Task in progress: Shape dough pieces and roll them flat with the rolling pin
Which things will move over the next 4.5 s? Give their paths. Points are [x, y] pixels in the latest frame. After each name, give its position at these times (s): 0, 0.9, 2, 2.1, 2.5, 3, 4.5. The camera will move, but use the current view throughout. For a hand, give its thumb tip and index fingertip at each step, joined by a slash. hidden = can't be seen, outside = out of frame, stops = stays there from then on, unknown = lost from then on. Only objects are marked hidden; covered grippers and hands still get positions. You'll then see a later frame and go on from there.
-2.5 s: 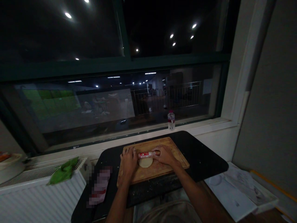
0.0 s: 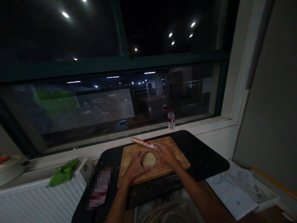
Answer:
left hand: [150, 167]/[147, 153] [148, 164]/[145, 152] [151, 164]/[147, 154] [151, 164]/[146, 155] [150, 163]/[146, 154] [148, 162]/[146, 154] [147, 161]/[144, 153]

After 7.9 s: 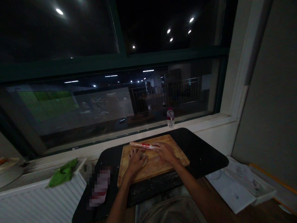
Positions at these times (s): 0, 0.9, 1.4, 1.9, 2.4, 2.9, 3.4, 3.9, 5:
wooden rolling pin with red and white label: [147, 146] [148, 147] [150, 152] [149, 154] [149, 154] [150, 154] [149, 153] [149, 153] [152, 150]
left hand: [145, 156]/[146, 150] [143, 154]/[144, 150] [144, 156]/[144, 154] [144, 155]/[145, 153] [144, 156]/[144, 153] [144, 156]/[144, 153] [146, 157]/[145, 154] [146, 159]/[145, 154] [151, 160]/[143, 156]
right hand: [154, 148]/[152, 144] [154, 150]/[152, 146] [151, 154]/[152, 155] [150, 152]/[150, 155] [149, 155]/[148, 155] [148, 154]/[149, 155] [148, 154]/[148, 153] [148, 154]/[147, 153] [152, 152]/[150, 152]

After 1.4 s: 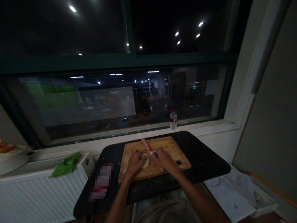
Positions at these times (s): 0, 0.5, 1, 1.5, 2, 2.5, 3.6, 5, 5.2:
left hand: [145, 155]/[145, 153] [145, 155]/[145, 153] [145, 155]/[145, 153] [145, 155]/[145, 152] [147, 157]/[146, 153] [147, 158]/[146, 154] [152, 159]/[144, 155] [149, 162]/[149, 154] [150, 161]/[148, 154]

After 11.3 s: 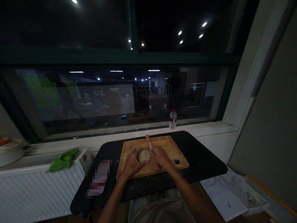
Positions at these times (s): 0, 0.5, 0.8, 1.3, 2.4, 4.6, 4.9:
right hand: [151, 152]/[150, 151] [152, 153]/[151, 152] [151, 152]/[150, 152] [152, 154]/[151, 153] [157, 151]/[156, 149] [158, 146]/[159, 143] [157, 143]/[158, 143]

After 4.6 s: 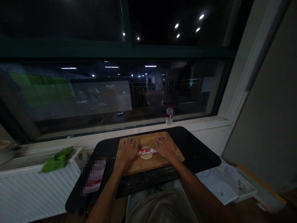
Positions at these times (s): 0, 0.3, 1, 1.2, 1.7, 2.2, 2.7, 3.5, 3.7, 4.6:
right hand: [155, 141]/[155, 139] [154, 139]/[155, 139] [154, 132]/[155, 133] [155, 132]/[156, 133] [156, 131]/[156, 132] [155, 134]/[156, 134] [155, 137]/[156, 136] [156, 143]/[156, 142] [157, 145]/[157, 146] [158, 150]/[157, 146]

